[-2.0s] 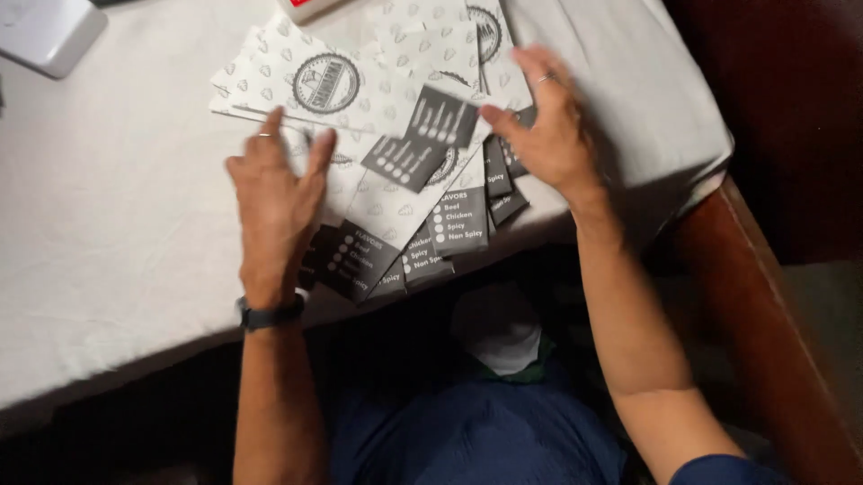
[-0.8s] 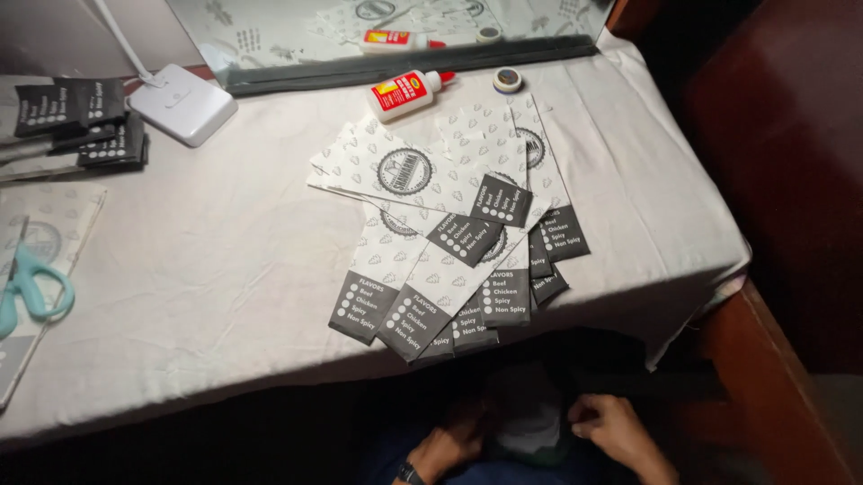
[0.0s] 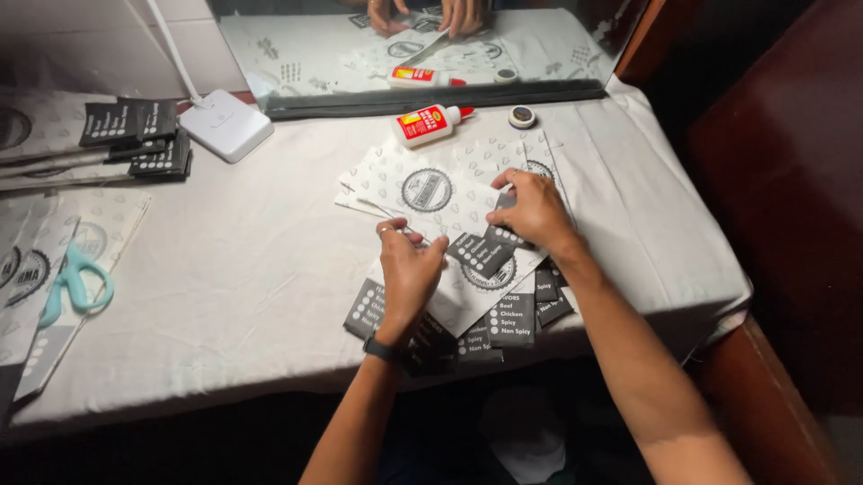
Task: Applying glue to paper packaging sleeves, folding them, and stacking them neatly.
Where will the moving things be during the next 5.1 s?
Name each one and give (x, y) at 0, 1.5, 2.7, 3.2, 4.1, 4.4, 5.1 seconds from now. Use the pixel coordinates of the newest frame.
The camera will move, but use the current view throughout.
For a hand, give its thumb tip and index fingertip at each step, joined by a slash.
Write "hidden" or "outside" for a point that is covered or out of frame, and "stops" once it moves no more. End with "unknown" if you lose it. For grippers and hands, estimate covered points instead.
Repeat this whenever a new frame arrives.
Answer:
bunch of printed shawarma sleeves: (458, 242) (455, 249) (466, 248) (468, 250) (470, 242) (438, 192) (428, 201)
left hand: (444, 241)/(402, 224) (394, 268)/(363, 232) (431, 277)/(383, 225) (423, 264)/(374, 244) (440, 255)/(402, 243) (412, 199)/(402, 218) (406, 199)/(402, 202)
right hand: (491, 223)/(497, 189) (488, 215)/(497, 185) (529, 232)/(548, 209) (544, 263)/(558, 206) (478, 243)/(481, 230) (452, 242)/(447, 198) (431, 208)/(427, 165)

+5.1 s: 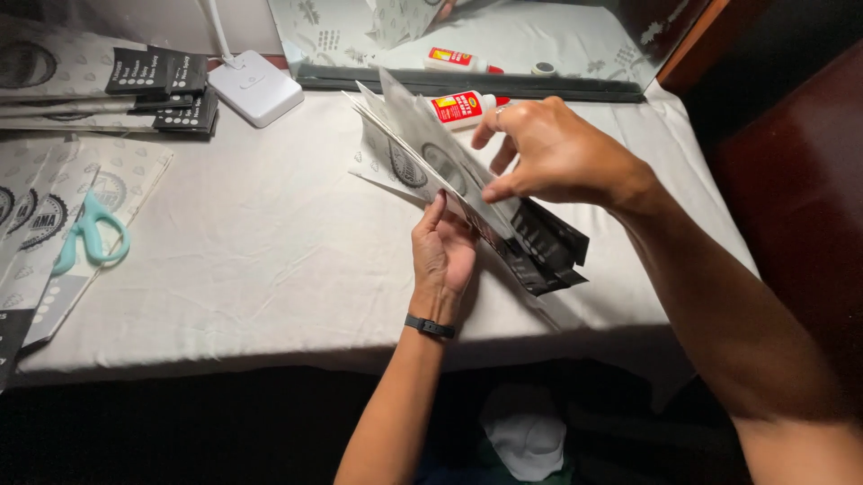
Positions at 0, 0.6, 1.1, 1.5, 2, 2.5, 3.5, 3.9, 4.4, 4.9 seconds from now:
bunch of printed shawarma sleeves: (465, 193) (458, 193) (448, 193) (443, 189) (417, 199) (426, 200) (437, 246) (454, 250) (465, 249) (470, 262)
left hand: (442, 188)/(437, 191) (449, 200)/(434, 189) (444, 205)/(426, 188) (430, 208)/(421, 189) (416, 218)/(419, 203) (468, 226)/(444, 208) (287, 282)/(223, 220) (342, 301)/(288, 202) (404, 268)/(374, 198) (414, 292)/(381, 223)
right hand: (480, 201)/(479, 156) (540, 219)/(521, 203) (512, 306)/(547, 183) (548, 239)/(551, 221) (533, 262)/(567, 179) (483, 259)/(563, 189) (526, 259)/(551, 223) (543, 268)/(564, 220) (553, 260)/(574, 217) (599, 261)/(610, 243)

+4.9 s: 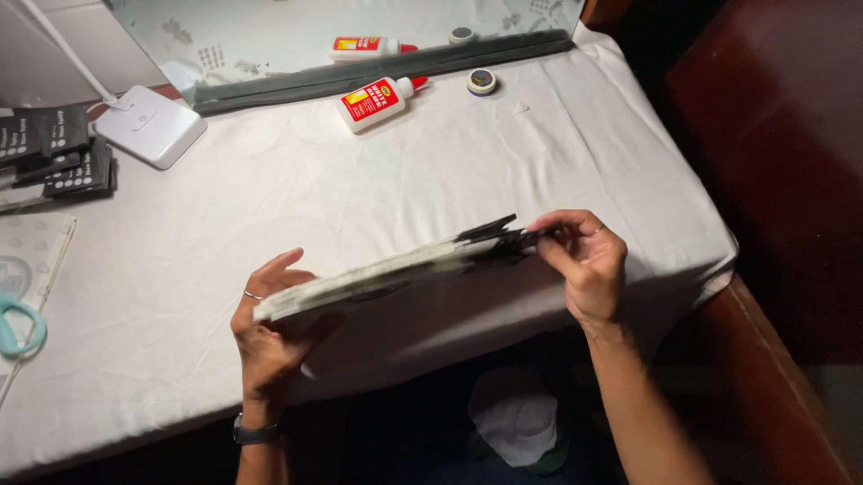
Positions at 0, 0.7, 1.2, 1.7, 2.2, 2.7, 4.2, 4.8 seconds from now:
left hand: (345, 317)/(293, 252) (311, 289)/(295, 249) (308, 284)/(298, 248) (305, 284)/(303, 249) (302, 287)/(299, 250) (309, 288)/(298, 250) (329, 294)/(307, 263) (326, 297)/(308, 266)
right hand: (535, 241)/(543, 220) (551, 266)/(543, 237) (543, 252)/(542, 243) (530, 257)/(529, 242) (527, 226)/(526, 218) (516, 244)/(517, 236) (541, 281)/(499, 233) (514, 242)/(497, 238)

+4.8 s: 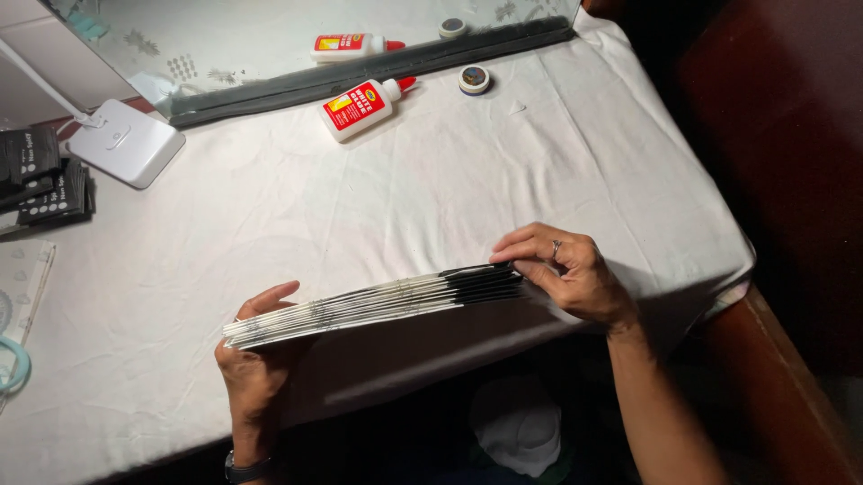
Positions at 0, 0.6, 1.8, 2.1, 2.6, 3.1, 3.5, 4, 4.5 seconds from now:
bunch of printed shawarma sleeves: (378, 306) (377, 300) (377, 301) (376, 302) (375, 303) (378, 311) (376, 316) (426, 427) outside
left hand: (313, 325)/(293, 293) (314, 323)/(291, 290) (315, 321)/(293, 290) (311, 316)/(293, 291) (312, 344)/(284, 290) (324, 335)/(284, 297) (316, 335)/(288, 309) (409, 481)/(343, 374) outside
right hand: (512, 264)/(493, 260) (518, 270)/(498, 255) (506, 271)/(498, 258) (521, 289)/(500, 269) (516, 285)/(497, 271) (499, 298)/(503, 225) (502, 288)/(500, 281) (535, 405)/(527, 352) outside/(469, 479)

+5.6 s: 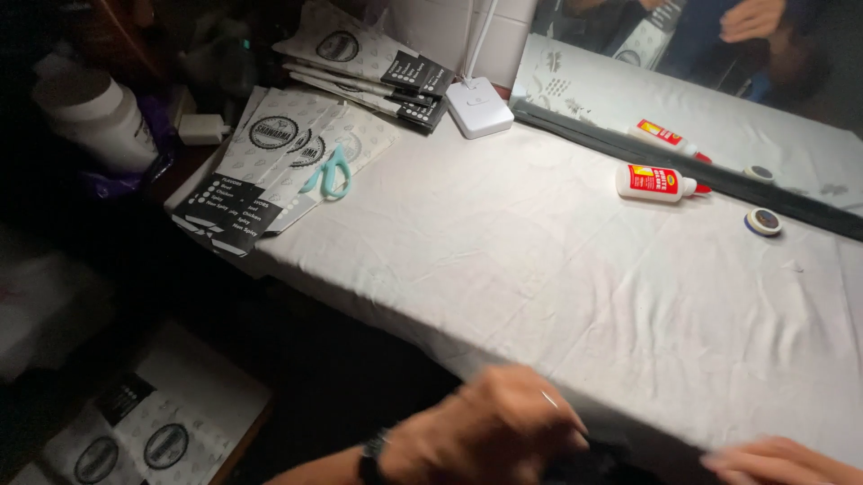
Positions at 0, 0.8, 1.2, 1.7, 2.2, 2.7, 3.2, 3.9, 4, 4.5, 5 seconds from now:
bunch of printed shawarma sleeves: (580, 455) (567, 484) (591, 435) (558, 332) (570, 350) (437, 63) (369, 73) (358, 64) stops
printed shawarma paper sleeve: (259, 159) (259, 159) (259, 159) (259, 159) (259, 159) (259, 159) (268, 144) (410, 203) (457, 224) (647, 302) (726, 319)
printed shawarma paper sleeve: hidden hidden hidden hidden hidden hidden hidden (370, 188) (413, 213) (525, 264) (537, 260)
printed shawarma paper sleeve: hidden hidden hidden hidden hidden hidden hidden hidden hidden (529, 281) (568, 282)
printed shawarma paper sleeve: hidden hidden hidden hidden hidden hidden hidden hidden (388, 199) (490, 247) (498, 248)
printed shawarma paper sleeve: hidden hidden hidden hidden hidden hidden hidden (338, 174) (374, 192) (424, 208) (424, 208)
left hand: (572, 425)/(562, 424) (582, 467)/(583, 463) (554, 467)/(576, 397) (507, 323)/(507, 273) (466, 312)/(468, 266) (292, 214)/(237, 157) (242, 204)/(248, 169) (431, 266)/(388, 234) (468, 289)/(435, 254) (497, 318)/(506, 287) (678, 407)/(689, 400)
right hand: (727, 478)/(714, 461) outside/(672, 443) (738, 459)/(729, 432) (652, 382)/(672, 326) (674, 381)/(657, 351) (482, 61)/(497, 48) (415, 47)/(435, 28) (510, 258)/(507, 231) (508, 285)/(502, 257) (630, 358)/(637, 338) (695, 420)/(705, 403)

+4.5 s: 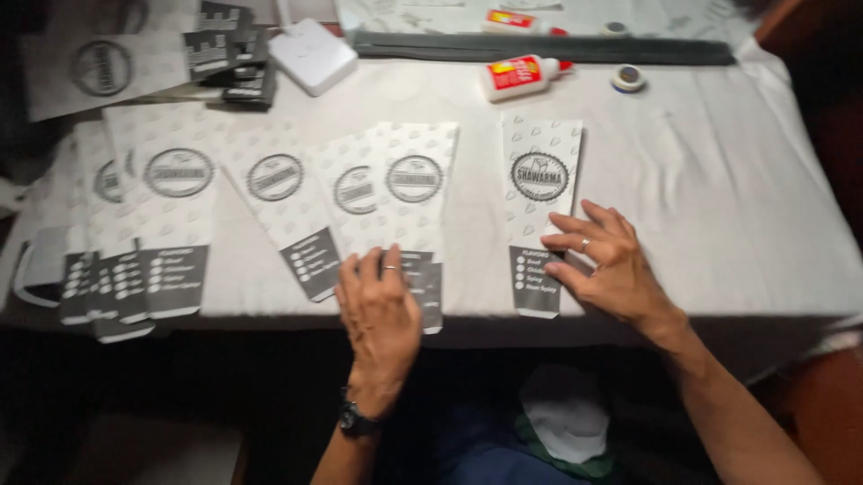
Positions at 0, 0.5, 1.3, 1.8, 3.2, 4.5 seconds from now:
printed shawarma paper sleeve: (539, 209) (604, 203) (607, 200) (620, 193) (826, 195) (826, 188)
printed shawarma paper sleeve: (411, 218) (420, 210) (420, 210) (420, 210) (584, 203) (741, 185)
printed shawarma paper sleeve: (418, 236) (440, 225) stops
left hand: (405, 283)/(400, 250) (588, 302)/(595, 291) (595, 297)/(595, 294) (581, 299)/(595, 287) (591, 308)/(600, 301) (725, 292)/(749, 259)
right hand: (544, 268)/(544, 246) (608, 305)/(611, 287) (610, 299)/(621, 301) (605, 295)/(604, 276) (613, 310)/(620, 297) (832, 281)/(833, 265)

